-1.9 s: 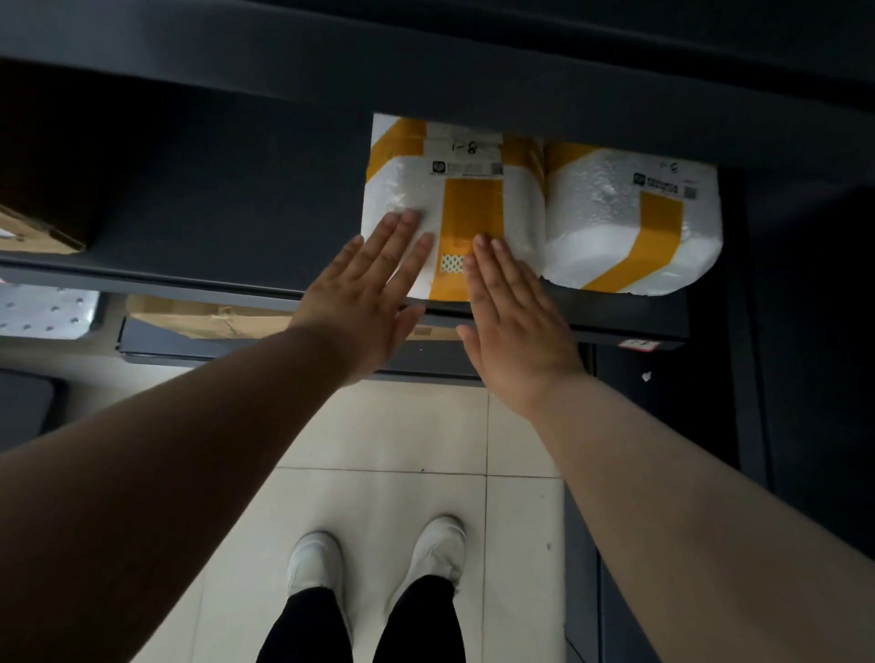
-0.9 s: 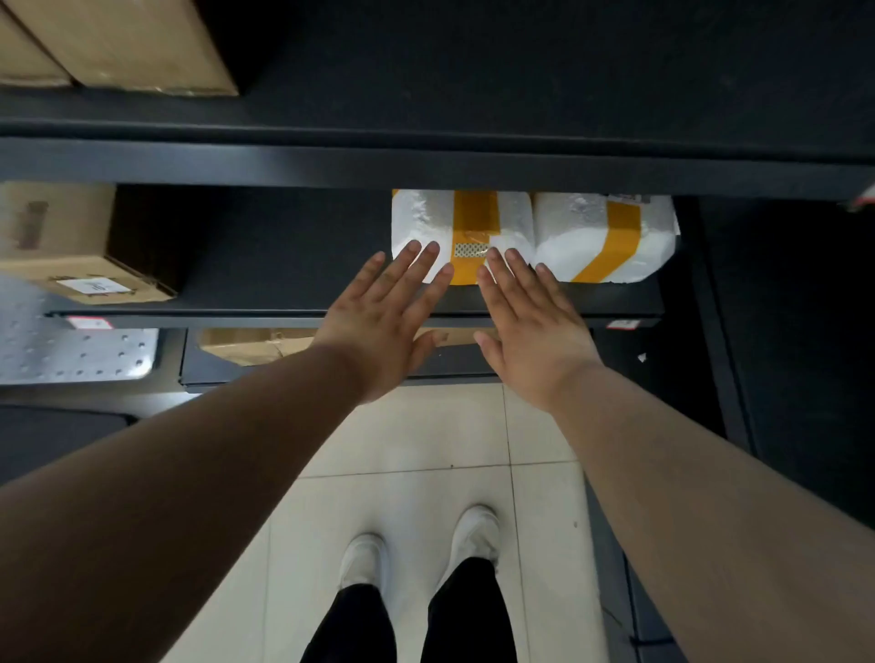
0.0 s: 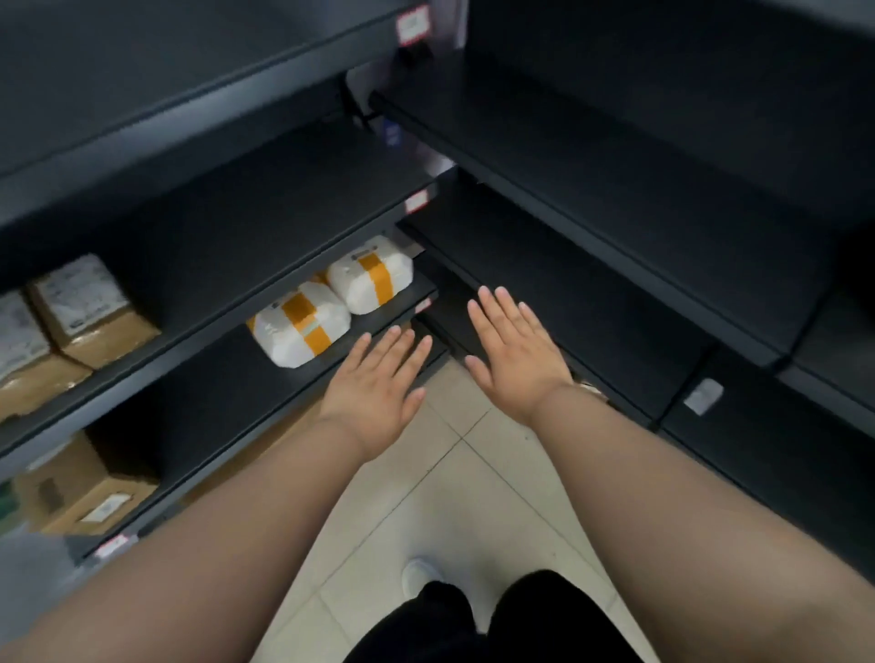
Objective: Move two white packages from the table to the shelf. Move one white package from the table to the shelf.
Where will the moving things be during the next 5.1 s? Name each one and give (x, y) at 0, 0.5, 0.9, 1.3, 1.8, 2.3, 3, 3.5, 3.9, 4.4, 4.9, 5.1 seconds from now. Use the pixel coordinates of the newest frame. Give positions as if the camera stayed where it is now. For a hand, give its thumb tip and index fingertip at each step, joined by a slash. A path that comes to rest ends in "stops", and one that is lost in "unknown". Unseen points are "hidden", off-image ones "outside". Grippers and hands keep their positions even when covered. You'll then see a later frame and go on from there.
left hand: (427, 378)/(425, 328) outside outside outside unknown
right hand: (467, 350)/(474, 294) outside outside outside unknown

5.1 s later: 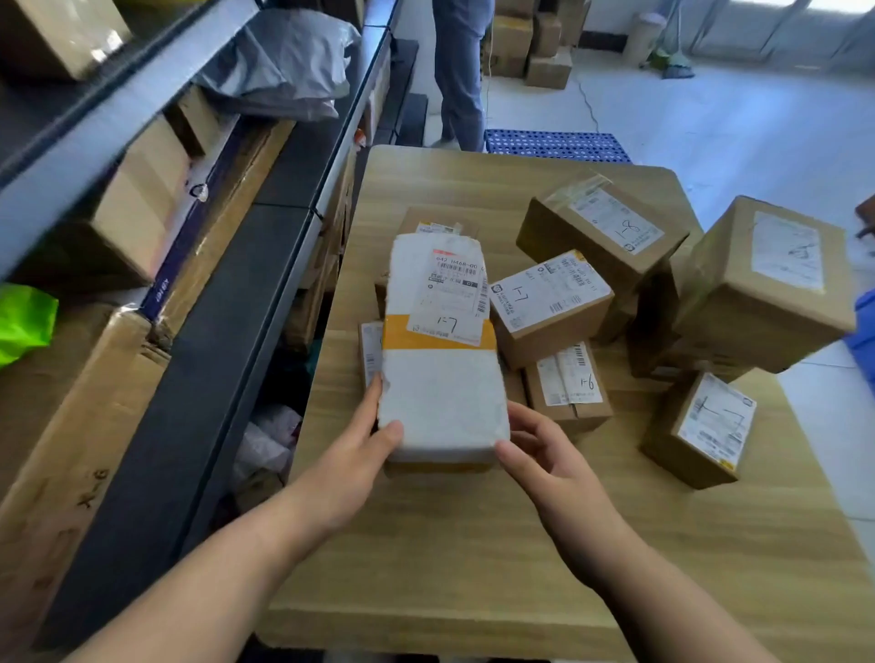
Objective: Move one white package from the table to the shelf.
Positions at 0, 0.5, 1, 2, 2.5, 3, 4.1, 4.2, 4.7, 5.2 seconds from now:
long white foam package with orange band: (440, 349) (437, 325) (422, 615) hidden hidden hidden hidden hidden hidden hidden
left hand: (396, 417)/(381, 365) (421, 455)/(387, 380) outside unknown
right hand: (490, 441)/(495, 404) (521, 447)/(526, 392) outside/(565, 612) unknown

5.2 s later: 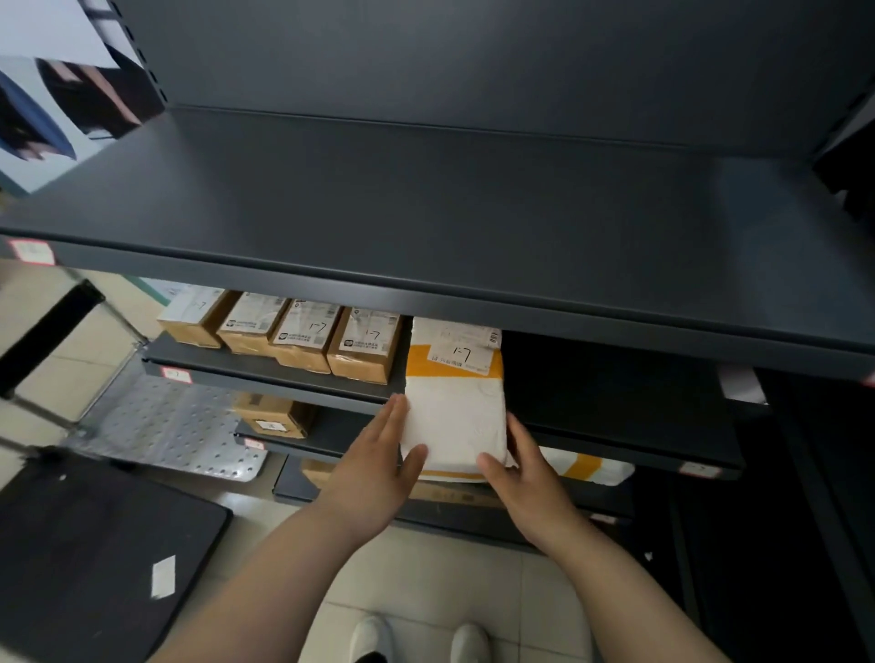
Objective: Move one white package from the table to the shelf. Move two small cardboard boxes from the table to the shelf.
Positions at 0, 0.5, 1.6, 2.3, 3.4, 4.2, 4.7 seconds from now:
long white foam package with orange band: (454, 392) (454, 376) (431, 348) (431, 348) hidden hidden hidden
left hand: (428, 442)/(405, 384) (430, 481)/(447, 413) (404, 434)/(404, 385) (387, 479)/(381, 437) unknown
right hand: (473, 453)/(498, 404) (448, 471)/(466, 432) (439, 447)/(458, 414) (426, 479)/(447, 420) unknown

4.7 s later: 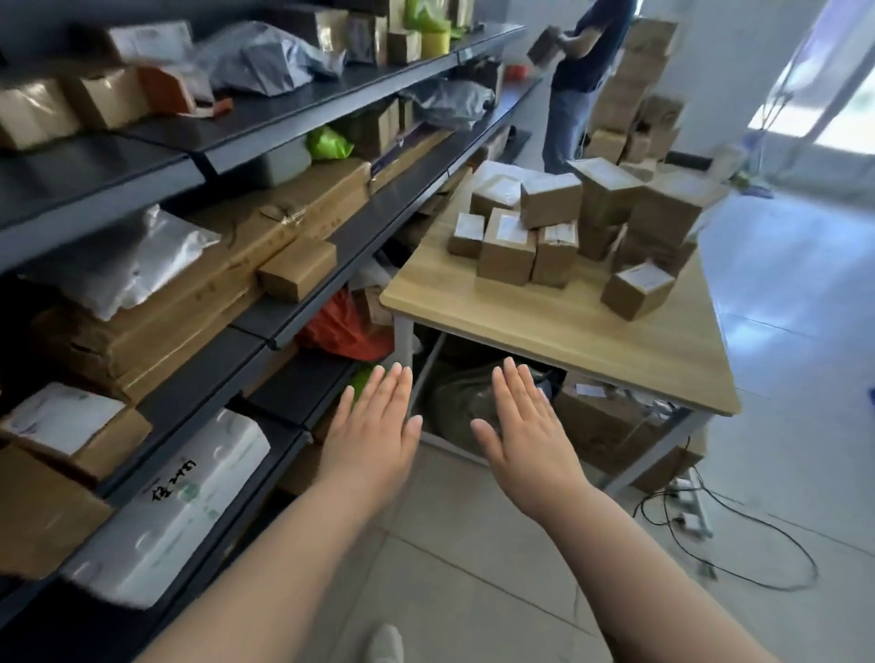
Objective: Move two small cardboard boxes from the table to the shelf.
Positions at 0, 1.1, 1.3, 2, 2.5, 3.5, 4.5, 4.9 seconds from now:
small cardboard box labeled 1-7: (551, 200) (551, 200) (551, 200) (557, 194) (558, 204) (599, 268) (573, 303) (602, 257)
left hand: (414, 404)/(402, 354) (590, 248)/(583, 222) (574, 237)/(566, 213) (554, 190)/(557, 160) (547, 204)/(555, 173) (606, 275)/(594, 239) (576, 305)/(555, 307) (603, 254)/(582, 251)
right hand: (476, 411)/(500, 357) (649, 265)/(671, 246) (632, 261)/(652, 243) (598, 218)/(624, 204) (592, 225)/(619, 215) (616, 255)/(626, 252) (586, 300)/(584, 301) (615, 255)/(615, 253)

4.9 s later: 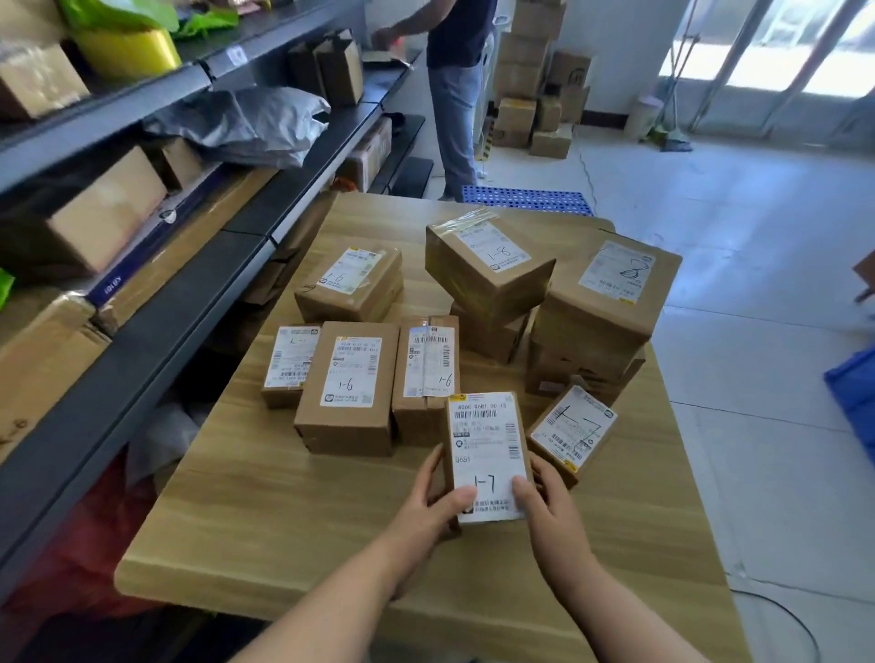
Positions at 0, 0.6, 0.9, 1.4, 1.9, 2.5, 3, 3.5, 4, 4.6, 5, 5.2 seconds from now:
small cardboard box labeled 1-7: (488, 458) (417, 403) (405, 397) (385, 387) (382, 342) (376, 338) stops
small cardboard box with large handwritten 1-7: (571, 432) (571, 425) (528, 433) (514, 445) (504, 419) (443, 303) (397, 300) (348, 298) (265, 377) (253, 425) (250, 442) (262, 440)
small flat cardboard box labeled 1-7: (291, 364) (291, 364) (291, 364) (291, 364) (291, 364) (300, 356) (311, 362) (310, 396) (289, 432) (270, 475) (246, 477) (244, 473)
left hand: (482, 495)/(454, 447) (393, 423)/(400, 405) (380, 415)/(391, 402) (357, 393)/(370, 391) (343, 335)/(358, 352) (306, 350)/(308, 345) (274, 394)/(294, 359) (275, 441)/(290, 402) (261, 476)/(252, 420) (204, 476)/(193, 420) (254, 490)/(198, 471) (240, 505)/(224, 475)
right hand: (508, 473)/(509, 455) (531, 447)/(550, 418) (501, 471)/(508, 432) (480, 461)/(541, 435) (473, 436)/(532, 409) (400, 338)/(468, 283) (347, 326)/(410, 269) (297, 326)/(359, 268) (208, 426)/(272, 351) (209, 476)/(258, 400) (209, 484)/(261, 421) (223, 473)/(277, 419)

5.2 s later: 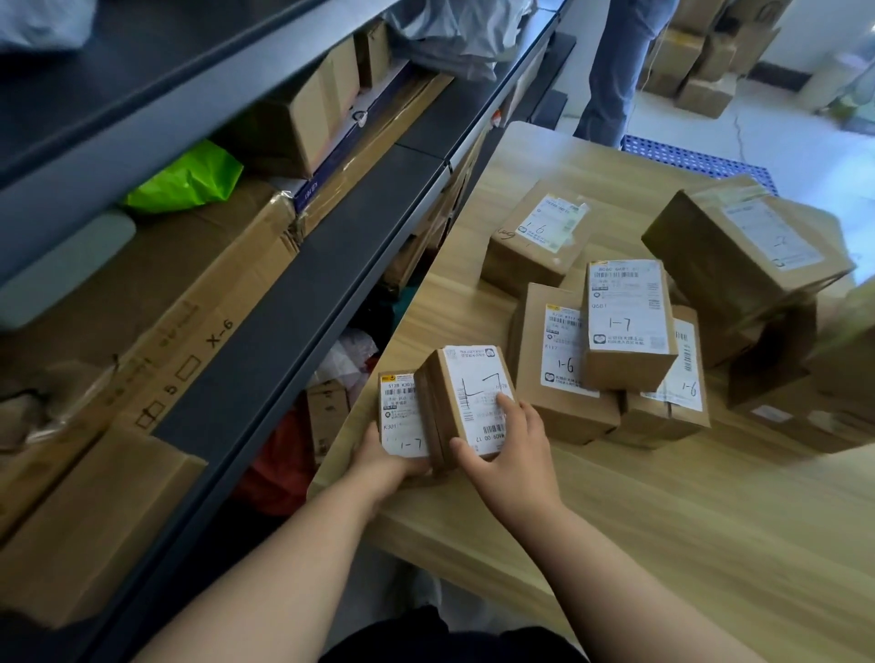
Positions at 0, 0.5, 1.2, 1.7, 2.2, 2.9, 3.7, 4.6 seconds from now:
small cardboard box with large handwritten 1-7: (468, 405) (457, 414) (455, 406) (495, 488) outside hidden hidden hidden
small flat cardboard box labeled 1-7: (403, 418) (392, 418) (385, 432) (363, 580) outside hidden hidden hidden
left hand: (436, 466)/(413, 427) (419, 446)/(392, 424) (393, 457)/(375, 431) (371, 627)/(335, 595) outside unknown
right hand: (453, 440)/(499, 390) (441, 450)/(490, 405) (478, 432)/(464, 420) (533, 512)/(497, 483) outside unknown

